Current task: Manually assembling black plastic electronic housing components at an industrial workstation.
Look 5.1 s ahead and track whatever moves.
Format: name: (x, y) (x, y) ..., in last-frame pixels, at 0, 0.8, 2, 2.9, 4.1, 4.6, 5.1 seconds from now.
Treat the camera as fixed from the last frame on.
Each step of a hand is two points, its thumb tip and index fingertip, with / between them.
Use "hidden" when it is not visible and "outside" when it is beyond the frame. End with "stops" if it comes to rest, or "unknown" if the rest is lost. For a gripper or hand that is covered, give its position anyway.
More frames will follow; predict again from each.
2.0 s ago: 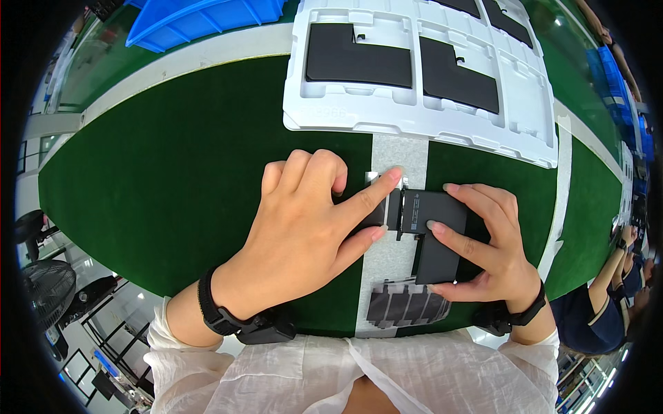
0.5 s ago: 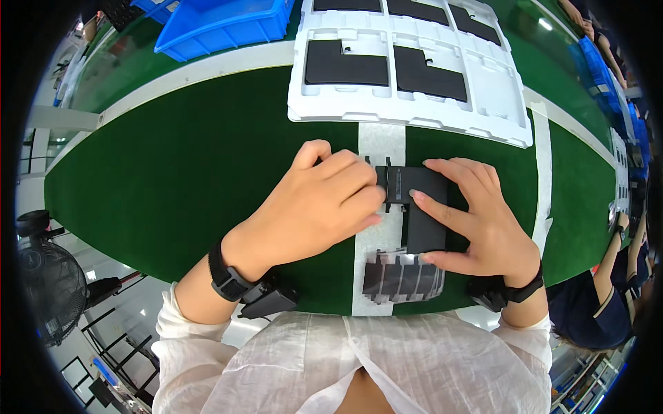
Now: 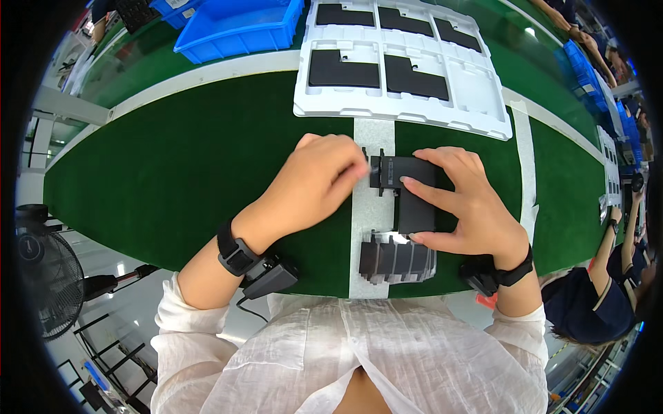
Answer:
black L-shaped battery-like component: (412, 188) (429, 138) (406, 183) (399, 193) (421, 198) (406, 177) (403, 202)
left hand: (360, 181)/(358, 175) (409, 135)/(402, 116) (397, 154)/(402, 140) (406, 170)/(401, 148) (403, 211)/(349, 55) (403, 168)/(398, 108) (386, 182)/(420, 123)
right hand: (426, 235)/(415, 185) (493, 125)/(402, 122) (441, 168)/(437, 167) (433, 174)/(428, 176) (427, 153)/(401, 168) (438, 172)/(429, 156) (431, 168)/(411, 165)

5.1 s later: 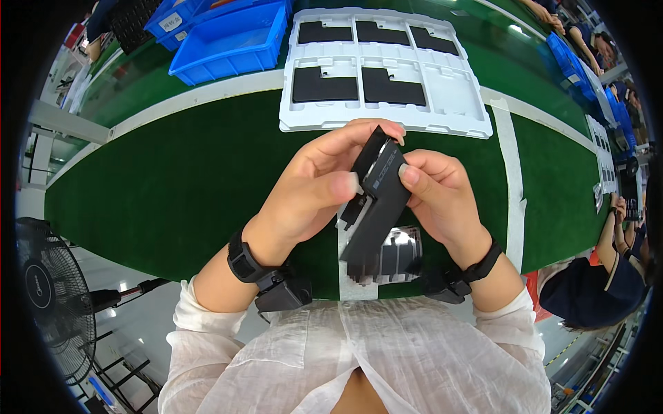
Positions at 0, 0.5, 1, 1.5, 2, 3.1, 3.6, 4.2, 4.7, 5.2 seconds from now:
black L-shaped battery-like component: (379, 202) (368, 188) (381, 202) (380, 194) (384, 193) (380, 180) (418, 228) (381, 168) (383, 146) (451, 91)
small black adhesive strip with tabs: (351, 211) (351, 211) (351, 211) (351, 211) (351, 211) (351, 211) (351, 211) (351, 211) (351, 211) (353, 193)
left hand: (350, 180)/(392, 128) (365, 276)/(399, 139) (370, 273)/(413, 168) (379, 257)/(407, 155) (381, 278)/(393, 112) (393, 240)/(392, 122) (379, 235)/(395, 126) (347, 163)/(369, 127) (357, 162)/(375, 120) (353, 210)/(369, 173)
right hand: (406, 169)/(388, 169) (415, 164)/(417, 163) (421, 173)/(427, 176) (417, 170)/(426, 173) (412, 179)/(393, 179) (400, 163)/(387, 175) (398, 190)/(392, 238) (420, 159)/(415, 153) (430, 136)/(424, 130) (471, 87)/(473, 91)

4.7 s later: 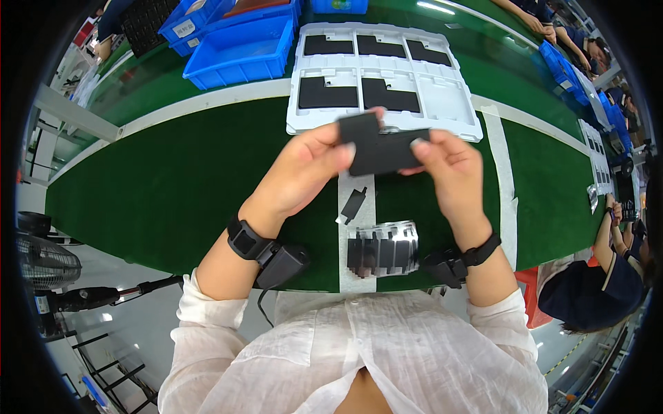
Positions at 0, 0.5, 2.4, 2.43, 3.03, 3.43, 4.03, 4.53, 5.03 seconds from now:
black L-shaped battery-like component: (380, 148) (445, 100) stops
black L-shaped battery-like component: (326, 46) (326, 46) (326, 46) (326, 46) (326, 46) (326, 46) (326, 46) (330, 38) (408, 140)
small black adhesive strip with tabs: (353, 205) (354, 191) (355, 160) (355, 162) (360, 174) (361, 179) (357, 185) stops
left hand: (356, 156)/(373, 122) (352, 209)/(368, 174) (351, 153)/(344, 162) (351, 153)/(343, 162) (358, 168)/(350, 172) (359, 177)/(350, 181) (356, 180)/(351, 178) (353, 181)/(345, 160) (352, 183)/(349, 160)
right hand: (423, 137)/(417, 133) (463, 95)/(465, 99) (263, 43)/(276, 32) (260, 49)/(273, 38) (270, 53)/(265, 56) (268, 54)/(267, 56) (353, 48)/(367, 42) (355, 54)/(366, 45) (436, 144)/(430, 150)

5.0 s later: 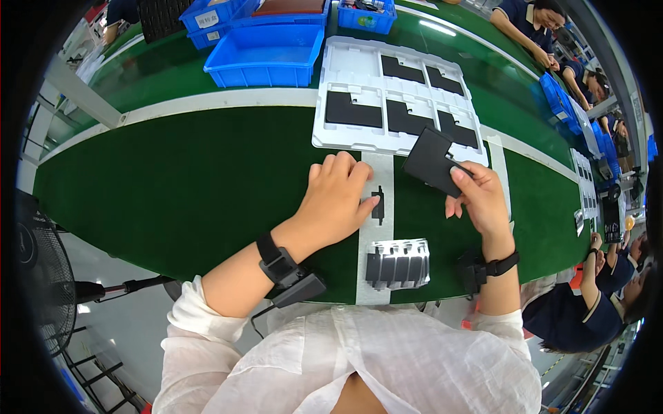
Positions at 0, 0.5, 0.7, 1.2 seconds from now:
black L-shaped battery-like component: (433, 166) (416, 185) (409, 198) (399, 211)
left hand: (369, 198)/(368, 177) (366, 202)/(372, 188) (370, 179)/(371, 160) (384, 181)/(401, 181)
right hand: (452, 170)/(444, 174) (435, 186)/(430, 192) (428, 195)/(423, 199) (417, 207)/(414, 211)

